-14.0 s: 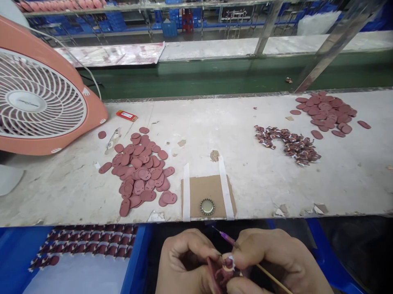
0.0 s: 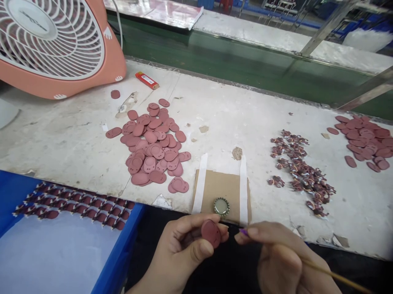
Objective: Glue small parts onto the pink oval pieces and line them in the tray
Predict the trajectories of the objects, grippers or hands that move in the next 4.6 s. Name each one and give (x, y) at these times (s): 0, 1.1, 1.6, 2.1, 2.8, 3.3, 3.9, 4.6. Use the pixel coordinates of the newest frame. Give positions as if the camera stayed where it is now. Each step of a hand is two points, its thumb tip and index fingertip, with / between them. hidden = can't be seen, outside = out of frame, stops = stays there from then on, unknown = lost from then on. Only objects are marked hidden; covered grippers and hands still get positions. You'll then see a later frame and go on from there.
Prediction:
wooden glue applicator with purple tip: (298, 257) (278, 267) (284, 270) (324, 224) (339, 266) (297, 278) (289, 285) (281, 277)
pink oval base: (211, 234) (212, 234) (214, 233) (222, 242) (236, 256) (231, 262) (227, 257) (224, 248)
small brown and white figurine: (276, 182) (276, 182) (276, 182) (277, 180) (284, 253) (242, 252) (236, 256) (231, 249)
right hand: (275, 246)/(247, 238) (265, 259)/(240, 249) (271, 265)/(243, 250) (293, 179)/(283, 174) (285, 254)/(288, 249) (245, 257)/(244, 254) (243, 264)/(239, 266) (239, 256)/(232, 258)

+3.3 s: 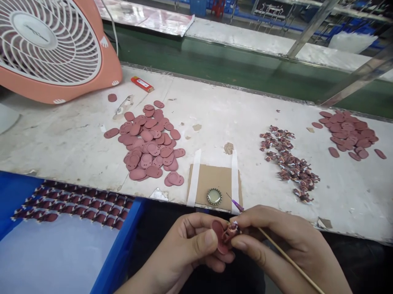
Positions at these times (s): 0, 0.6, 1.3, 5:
wooden glue applicator with purple tip: (274, 244) (267, 250) (261, 244) (270, 235)
pink oval base: (219, 237) (216, 235) (214, 229) (208, 234)
small brown and white figurine: (231, 231) (225, 234) (221, 229) (210, 223)
left hand: (221, 233)/(227, 232) (218, 231)/(225, 235) (214, 223)/(222, 228) (201, 219)/(217, 217)
right hand: (232, 234)/(231, 229) (230, 239)/(226, 239) (227, 233)/(220, 234) (246, 226)/(236, 222)

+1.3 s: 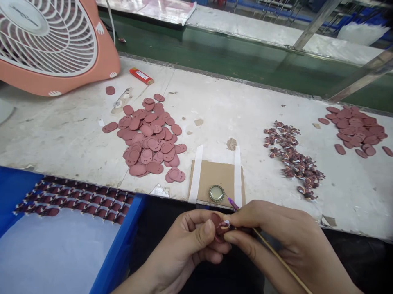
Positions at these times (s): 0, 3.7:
wooden glue applicator with purple tip: (267, 244) (279, 235)
pink oval base: (217, 227) (211, 232)
small brown and white figurine: (224, 227) (214, 221)
left hand: (217, 221)/(225, 226) (204, 217)/(220, 215)
right hand: (231, 232)/(224, 232) (251, 226)/(241, 221)

